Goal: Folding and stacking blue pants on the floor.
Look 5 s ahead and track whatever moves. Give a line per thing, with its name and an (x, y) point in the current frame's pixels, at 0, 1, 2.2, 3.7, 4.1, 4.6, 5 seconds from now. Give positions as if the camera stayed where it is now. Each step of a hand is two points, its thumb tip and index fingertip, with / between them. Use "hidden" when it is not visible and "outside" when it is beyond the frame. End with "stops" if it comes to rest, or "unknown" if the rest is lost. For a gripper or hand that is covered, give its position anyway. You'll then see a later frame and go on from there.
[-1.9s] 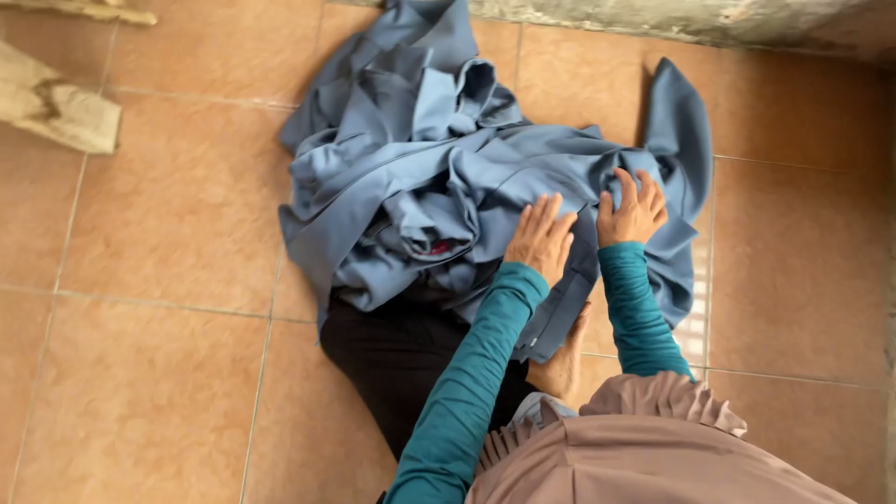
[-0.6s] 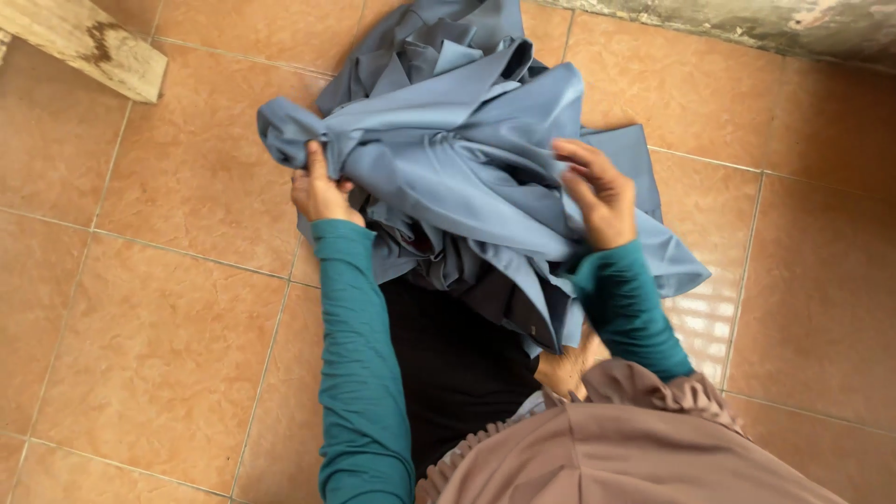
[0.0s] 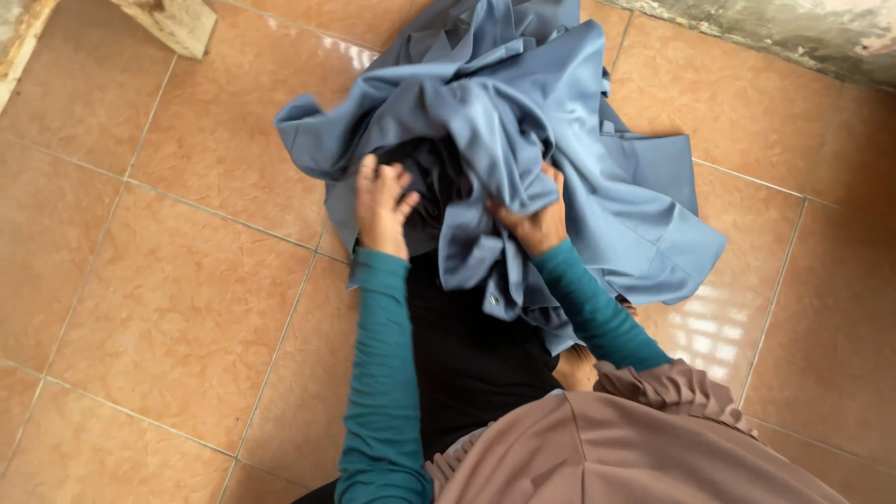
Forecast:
blue pants: (469, 147) (449, 134) (363, 177) (246, 395) (244, 404) (224, 424) (219, 425)
left hand: (387, 168)/(370, 159) (451, 158)/(414, 142) (265, 253)/(256, 254) outside (267, 386)/(314, 358) outside/(166, 484) outside/(172, 483)
right hand: (487, 210)/(531, 161) (495, 194)/(507, 153) (406, 235)/(380, 209) (338, 313)/(331, 313) (318, 351)/(308, 356) (345, 281)/(340, 276) (339, 295)/(326, 296)

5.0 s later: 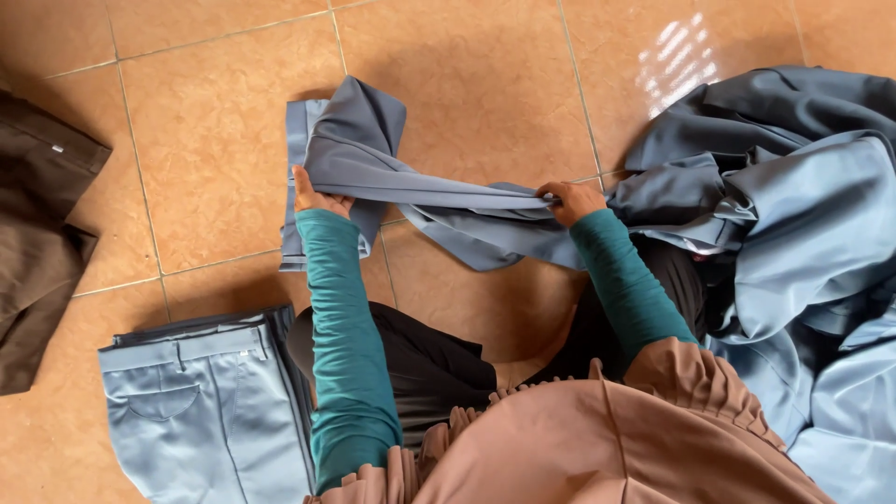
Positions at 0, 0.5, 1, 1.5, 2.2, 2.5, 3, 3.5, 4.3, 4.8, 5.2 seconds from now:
blue pants: (385, 182) (394, 151) (395, 193) (389, 195) (393, 195) (395, 196) (394, 191) (513, 184) (447, 178) (395, 185) (396, 193)
left hand: (290, 163)/(307, 175) (247, 137)/(260, 133) (247, 243)/(213, 275) (395, 270)/(394, 244) (386, 254)/(382, 250) (393, 266)/(391, 262) (411, 233)/(400, 211) (568, 200)/(560, 178) (441, 180)/(456, 179) (362, 185)/(383, 188) (400, 209)/(376, 205)
right hand: (549, 205)/(539, 194) (594, 158)/(584, 155) (503, 261)/(506, 249) (556, 230)/(579, 221) (573, 219)/(585, 211) (558, 234)/(580, 226) (561, 215)/(574, 200) (726, 158)/(712, 110) (473, 188)/(480, 148) (393, 209)/(404, 171) (530, 194)/(567, 188)

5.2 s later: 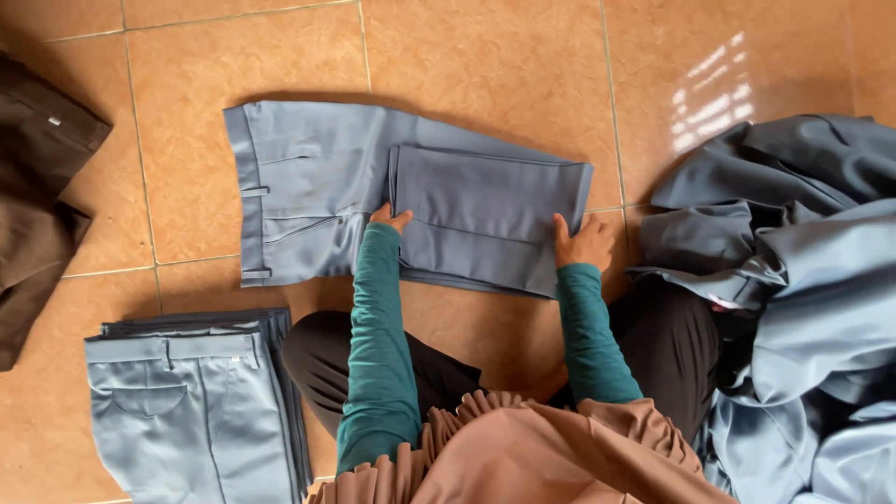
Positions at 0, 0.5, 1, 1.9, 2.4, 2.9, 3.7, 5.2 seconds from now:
blue pants: (413, 199) (437, 202) (436, 201) (445, 206) (434, 199) (435, 190) (518, 221) (490, 222)
left hand: (414, 214)/(389, 206) (458, 228)/(444, 204) (452, 241)/(437, 208) (479, 206)/(475, 179) (497, 245)/(488, 217) (500, 270)/(459, 230) (567, 303)/(551, 301) (462, 265)/(443, 231)
right hand: (553, 218)/(591, 216) (623, 210)/(641, 202) (610, 227)/(632, 204) (600, 190)/(624, 167) (569, 233)/(589, 210) (599, 228)/(627, 216) (566, 234)/(597, 197) (478, 259)/(484, 231)

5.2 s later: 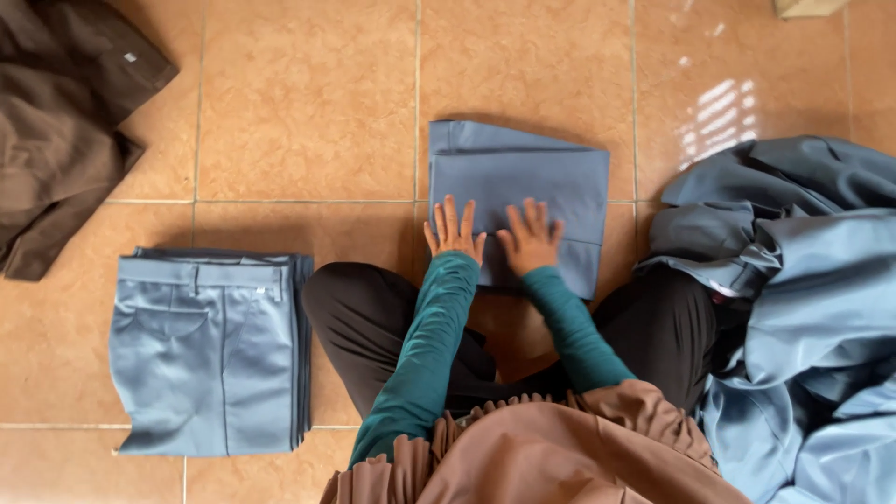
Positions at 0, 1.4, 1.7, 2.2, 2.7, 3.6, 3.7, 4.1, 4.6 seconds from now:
blue pants: (515, 199) (513, 213) (517, 214) (522, 205) (517, 211) (512, 209) (503, 212) (465, 221) (498, 207)
left hand: (484, 237)/(471, 202) (474, 232)/(472, 202) (474, 231)/(473, 201) (476, 232)/(475, 202) (474, 234)/(473, 205) (469, 234)/(436, 224) (471, 237)/(441, 227) (531, 206)/(482, 181) (531, 275)/(512, 300)
right hand: (499, 233)/(509, 207) (555, 174)/(560, 159) (565, 181)/(574, 166) (582, 156)/(590, 136) (550, 235)/(572, 212) (540, 296)/(536, 238) (548, 286)/(538, 236) (511, 259)/(538, 243) (538, 256)/(553, 238)

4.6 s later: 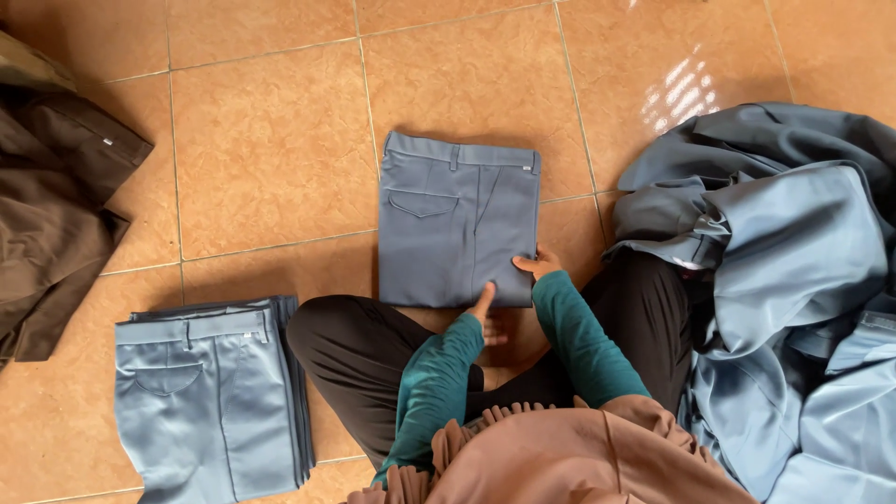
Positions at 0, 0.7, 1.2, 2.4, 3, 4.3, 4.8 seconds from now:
blue pants: (458, 221) (468, 223) (479, 227) (476, 213) (474, 213) (493, 211) (486, 203)
left hand: (495, 281)/(489, 308) (414, 235)/(389, 224) (408, 210)/(395, 204) (474, 228)/(445, 204) (476, 228)/(459, 203) (440, 219)/(421, 222) (429, 198)/(410, 201)
right hand: (506, 261)/(518, 242) (538, 219)/(548, 206) (556, 188)/(560, 193) (505, 206)/(521, 179) (500, 207)/(514, 178) (530, 222)/(548, 208) (511, 202)/(530, 178)

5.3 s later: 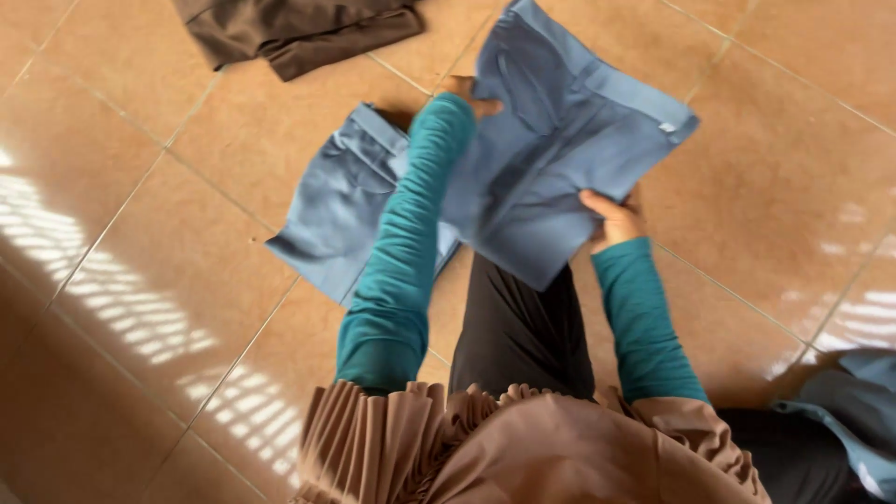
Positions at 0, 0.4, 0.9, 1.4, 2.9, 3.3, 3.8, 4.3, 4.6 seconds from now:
blue pants: (553, 147) (379, 199) (383, 221) (375, 212) (375, 212) (375, 212) (375, 212) (375, 212) hidden
left hand: (500, 107)/(476, 78) (337, 176)/(311, 167) (336, 206)/(313, 188) (436, 161)/(425, 141) (449, 162)/(430, 142) (467, 158)/(449, 138) (602, 183)/(591, 156) (774, 340)/(789, 310) (878, 486)/outside
right hand: (580, 192)/(608, 170) (411, 242)/(451, 210) (413, 276)/(441, 252) (452, 188)/(463, 163) (459, 189)/(468, 161) (476, 186)/(488, 158) (602, 204)/(630, 183) (789, 353)/(827, 354) (882, 498)/outside

